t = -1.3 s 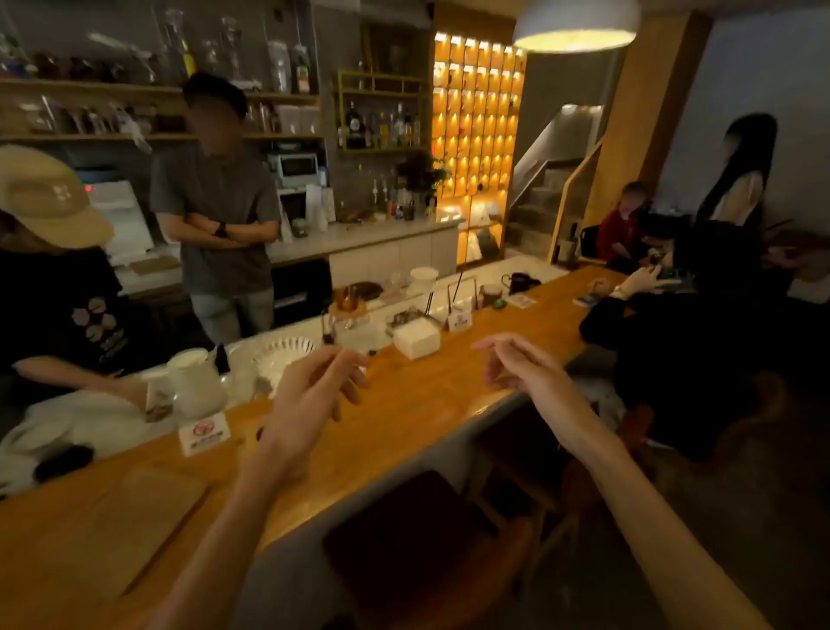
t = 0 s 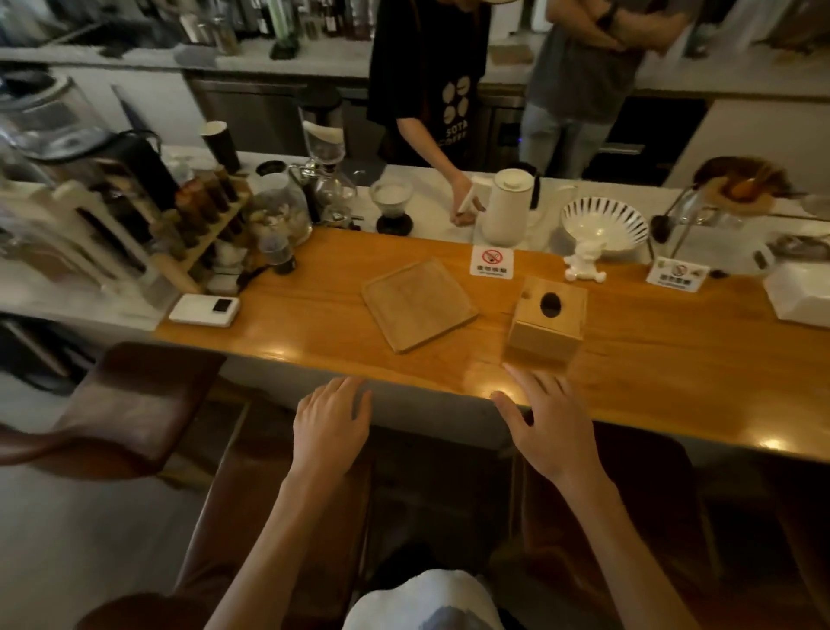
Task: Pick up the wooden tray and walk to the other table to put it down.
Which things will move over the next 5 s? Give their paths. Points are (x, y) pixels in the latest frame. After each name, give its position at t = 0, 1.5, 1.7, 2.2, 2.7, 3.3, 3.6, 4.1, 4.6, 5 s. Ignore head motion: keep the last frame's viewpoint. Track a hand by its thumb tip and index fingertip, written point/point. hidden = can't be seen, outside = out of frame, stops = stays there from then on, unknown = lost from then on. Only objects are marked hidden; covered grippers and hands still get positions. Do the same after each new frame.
square wooden tray: (418, 304) (418, 309) (414, 308) (406, 299) (658, 516) outside hidden hidden hidden hidden
left hand: (365, 394)/(361, 380) (368, 296)/(359, 291) (366, 292)/(358, 287) (358, 255)/(360, 252) (649, 392)/(657, 388) outside unknown
right hand: (497, 392)/(506, 369) (469, 308)/(471, 300) (469, 309)/(467, 301) (459, 289)/(468, 291) (770, 552)/(778, 534) unknown

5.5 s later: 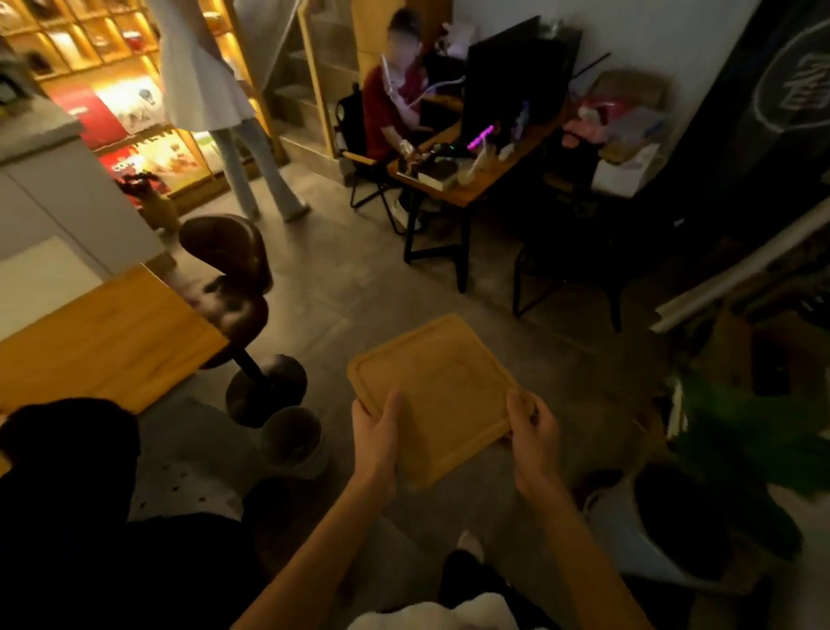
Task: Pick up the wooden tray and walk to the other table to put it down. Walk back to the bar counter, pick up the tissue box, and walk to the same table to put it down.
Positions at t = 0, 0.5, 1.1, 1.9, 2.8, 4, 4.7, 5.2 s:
square wooden tray: (438, 397) (334, 258) (240, 217) (172, 292) (139, 323) (144, 333) stops
left hand: (395, 389)/(368, 387) (298, 249)/(283, 260) (217, 210)/(186, 224) (175, 304)/(168, 329) (136, 326)/(128, 362) (194, 313)/(175, 333) stops
right hand: (511, 392)/(504, 395) (375, 241)/(373, 239) (247, 190)/(243, 192) (150, 257)/(139, 266) (125, 292)/(107, 299) (173, 289)/(140, 296) stops

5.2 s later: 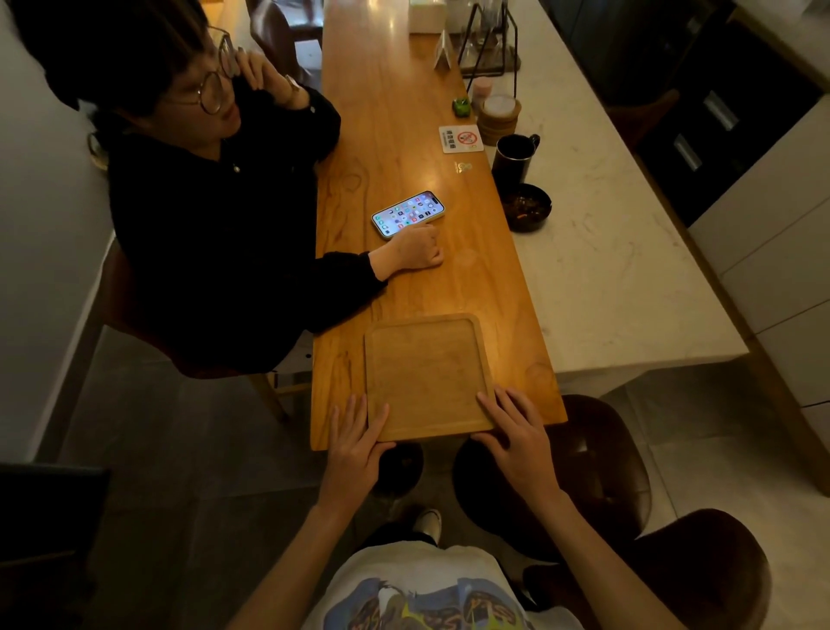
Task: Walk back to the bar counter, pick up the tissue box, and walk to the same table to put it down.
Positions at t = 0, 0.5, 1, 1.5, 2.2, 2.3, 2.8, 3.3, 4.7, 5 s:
left hand: (388, 437)/(381, 405) (387, 443)/(379, 408) (383, 439)/(376, 410) (383, 449)/(372, 410) (401, 455)/(384, 418) (402, 458)/(384, 424) (376, 447)/(363, 436) (69, 439)/(76, 462) outside/(6, 36) outside
right hand: (477, 435)/(486, 392) (470, 437)/(479, 393) (471, 435)/(479, 392) (472, 438)/(482, 395) (466, 460)/(471, 421) (468, 458)/(473, 418) (502, 433)/(504, 425) (125, 425)/(142, 446) (48, 28)/(76, 38) (115, 1)/(140, 16)

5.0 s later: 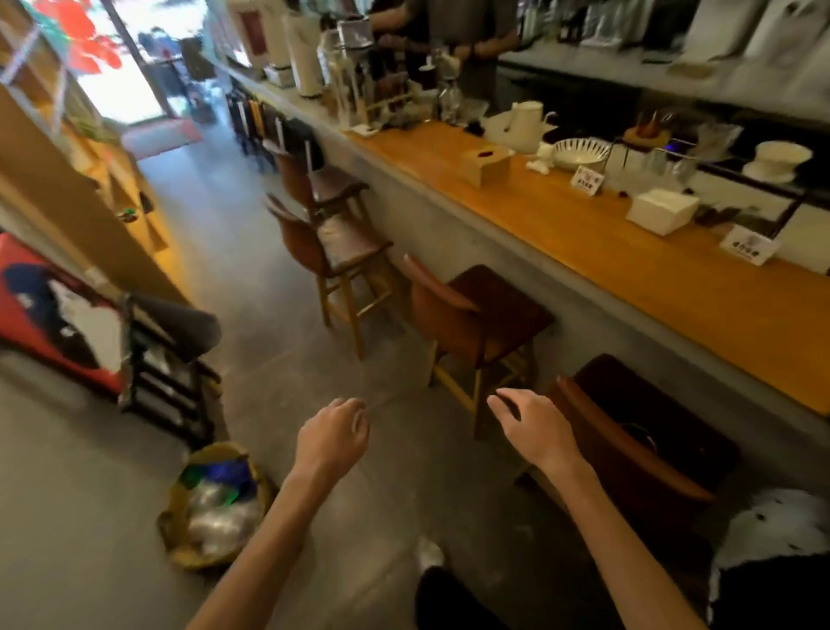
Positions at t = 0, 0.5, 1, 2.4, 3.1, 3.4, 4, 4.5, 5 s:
wooden tissue box: (486, 165) (486, 165) (486, 165) (489, 166) (452, 191) (405, 237) (388, 347) (491, 596) outside
left hand: (365, 413)/(368, 409) (326, 255)/(330, 259) (359, 181)/(366, 180) (487, 160)/(498, 170) (452, 181)/(479, 188) (406, 225)/(437, 239) (399, 326)/(424, 349) (505, 562)/(555, 617) outside
right hand: (491, 400)/(498, 391) (387, 258)/(403, 251) (403, 204)/(428, 200) (492, 145)/(507, 158) (444, 179)/(464, 199) (391, 231)/(400, 242) (364, 353)/(375, 370) outside outside

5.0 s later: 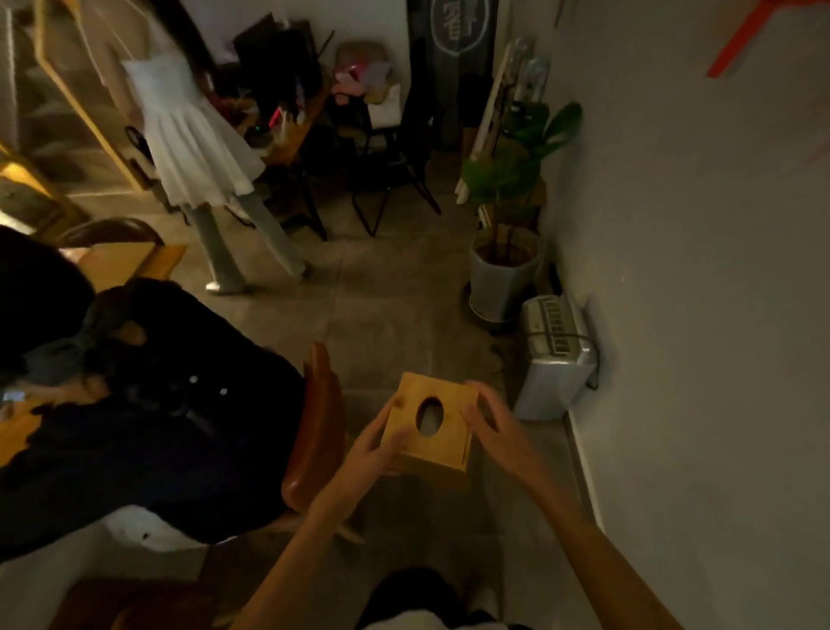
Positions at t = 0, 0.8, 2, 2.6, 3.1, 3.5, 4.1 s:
wooden tissue box: (432, 423) (338, 182) (128, 133) (48, 150) (12, 183) (2, 179) (15, 196)
left hand: (410, 429)/(401, 399) (325, 202)/(318, 204) (128, 157)/(127, 173) (72, 168)/(70, 207) (42, 215)/(38, 239) (25, 219)/(30, 228) (49, 227)/(47, 247)
right hand: (461, 403)/(462, 385) (349, 192)/(344, 196) (137, 159)/(137, 170) (36, 189)/(29, 209) outside outside/(6, 234) (15, 235)/(9, 256)

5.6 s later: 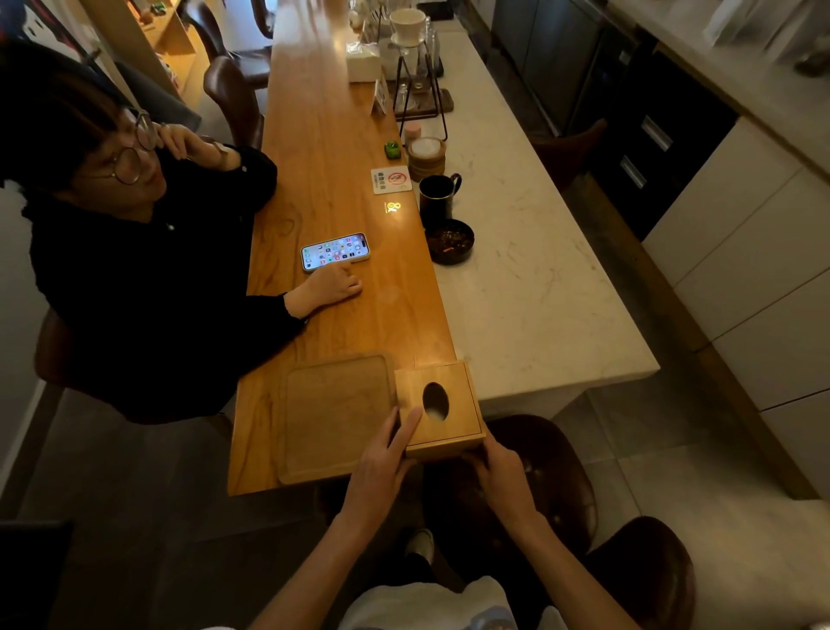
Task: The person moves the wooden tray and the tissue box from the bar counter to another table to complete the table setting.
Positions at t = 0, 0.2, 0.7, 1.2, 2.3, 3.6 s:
left hand: (413, 464)/(412, 404) (411, 465)/(411, 405) (410, 463)/(410, 406) (412, 464)/(410, 405) (419, 459)/(407, 389) (410, 442)/(392, 399)
right hand: (466, 454)/(467, 415) (468, 453)/(468, 414) (472, 452)/(471, 413) (467, 455)/(469, 414) (456, 443)/(474, 392) (490, 412)/(465, 414)

